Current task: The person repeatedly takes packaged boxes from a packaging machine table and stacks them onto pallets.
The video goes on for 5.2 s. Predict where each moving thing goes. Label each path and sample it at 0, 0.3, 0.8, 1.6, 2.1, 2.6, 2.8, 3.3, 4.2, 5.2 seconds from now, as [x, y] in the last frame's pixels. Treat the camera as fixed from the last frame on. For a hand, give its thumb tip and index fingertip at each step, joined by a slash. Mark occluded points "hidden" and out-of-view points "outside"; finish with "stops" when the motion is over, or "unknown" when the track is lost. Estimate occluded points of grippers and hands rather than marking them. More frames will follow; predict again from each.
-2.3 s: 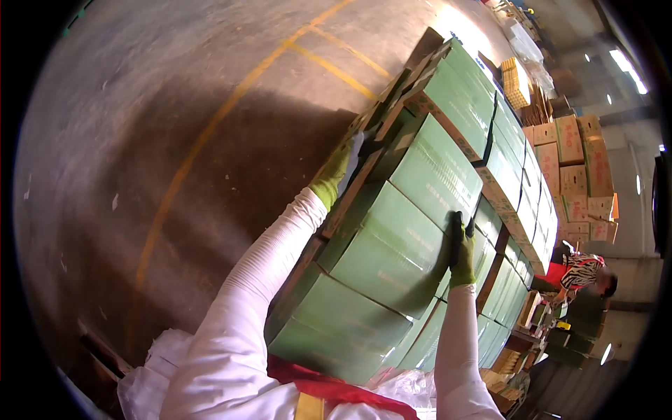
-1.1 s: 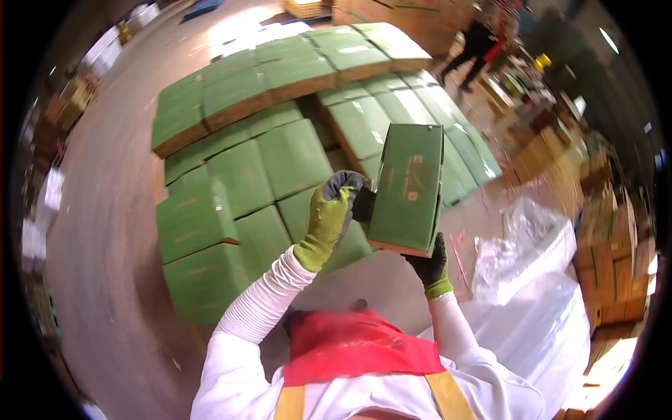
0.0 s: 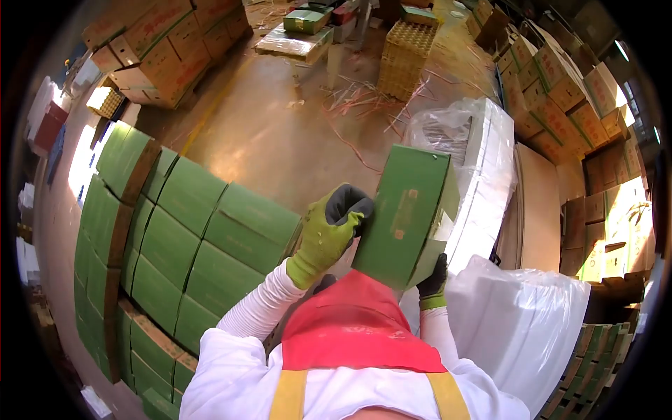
green carton with loose tape: [406, 217] [425, 138] [393, 56] [359, 24] [352, 23] [360, 11] [356, 13] [354, 8] [256, 60] [249, 259]
green carton: [306, 19] [306, 19] [306, 19] [306, 19] [306, 19] [306, 19] [306, 19] [306, 19] [306, 19] [292, 29]
left hand: [364, 203]/[366, 204] [401, 98]/[400, 92] [368, 21]/[367, 17] outside outside outside outside outside [249, 65]/[245, 76] [281, 254]/[265, 251]
right hand: [445, 257]/[432, 245] [464, 179]/[452, 170] [433, 92]/[421, 87] [381, 23]/[370, 23] [375, 26]/[366, 26] [363, 19]/[354, 22] [365, 16]/[353, 17] [364, 12]/[349, 13] [313, 30]/[317, 30] [301, 37]/[296, 46]

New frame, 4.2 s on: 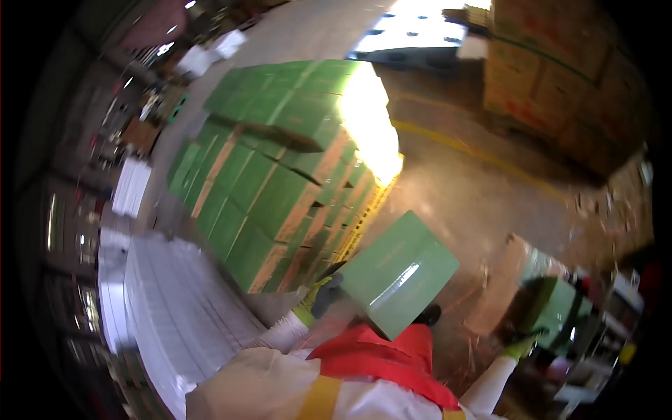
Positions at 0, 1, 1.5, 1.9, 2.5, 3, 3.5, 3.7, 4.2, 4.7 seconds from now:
green carton with loose tape: [399, 273] [216, 257] [177, 224] [176, 194] [188, 196] [181, 164] [204, 141] [199, 139] hidden hidden
green carton: [551, 312] [509, 311] [357, 220] [197, 134] [186, 137] [171, 141] hidden hidden hidden hidden
green carton: hidden hidden hidden hidden hidden hidden hidden [346, 257] [469, 279] [445, 291]
left hand: [338, 275]/[350, 263] [187, 282]/[196, 274] [161, 245]/[167, 237] [164, 214]/[167, 208] [171, 214]/[176, 209] [175, 186]/[178, 180] [206, 140]/[212, 137] [209, 128]/[212, 122] [403, 259]/[419, 244] [493, 260]/[501, 236]
right hand: [531, 329]/[537, 331] [492, 323]/[489, 310] [357, 209]/[364, 206] [219, 136]/[226, 132] [199, 121]/[202, 118] [197, 139]/[202, 135] [233, 232]/[239, 232] [290, 308]/[295, 312] [456, 290]/[480, 297] [507, 355]/[510, 358]

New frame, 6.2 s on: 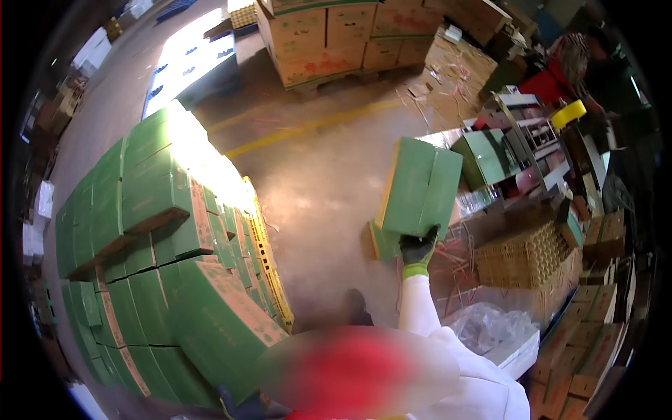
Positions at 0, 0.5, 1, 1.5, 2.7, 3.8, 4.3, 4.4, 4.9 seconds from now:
green carton: [226, 323] [254, 313] [299, 287] [352, 254] [296, 303] [120, 410] [110, 381] stops
green carton with loose flap: [420, 189] [404, 257] [460, 248] [568, 178] [561, 163] stops
green carton: [483, 157] [483, 157] [483, 157] [483, 157] [448, 190] [105, 349] [96, 334] [95, 334] [92, 342]
left hand: [235, 382]/[232, 367] [229, 373]/[234, 353] [260, 344]/[268, 328] [315, 308]/[319, 298] [269, 357]/[278, 345] outside [126, 395]/[125, 393] [128, 392]/[127, 392] [112, 396]/[117, 395]
right hand: [438, 227]/[425, 215] [453, 274]/[440, 258] [495, 282]/[484, 264] [577, 195]/[565, 184] [450, 228]/[442, 218] [98, 342]/[98, 334] [92, 329]/[95, 314] [91, 331]/[90, 310] [94, 352]/[90, 329]

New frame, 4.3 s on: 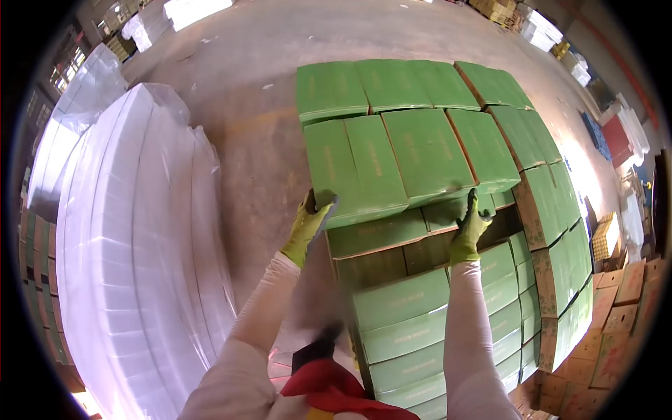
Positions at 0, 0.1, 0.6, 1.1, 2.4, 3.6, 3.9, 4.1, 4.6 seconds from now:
left hand: [329, 203]/[322, 188] [334, 207]/[324, 191] [293, 125]/[290, 130] [319, 105]/[317, 101] outside outside outside outside outside
right hand: [471, 192]/[482, 203] [467, 184]/[491, 197] [444, 187]/[476, 192] [355, 215]/[417, 182] outside outside outside outside outside

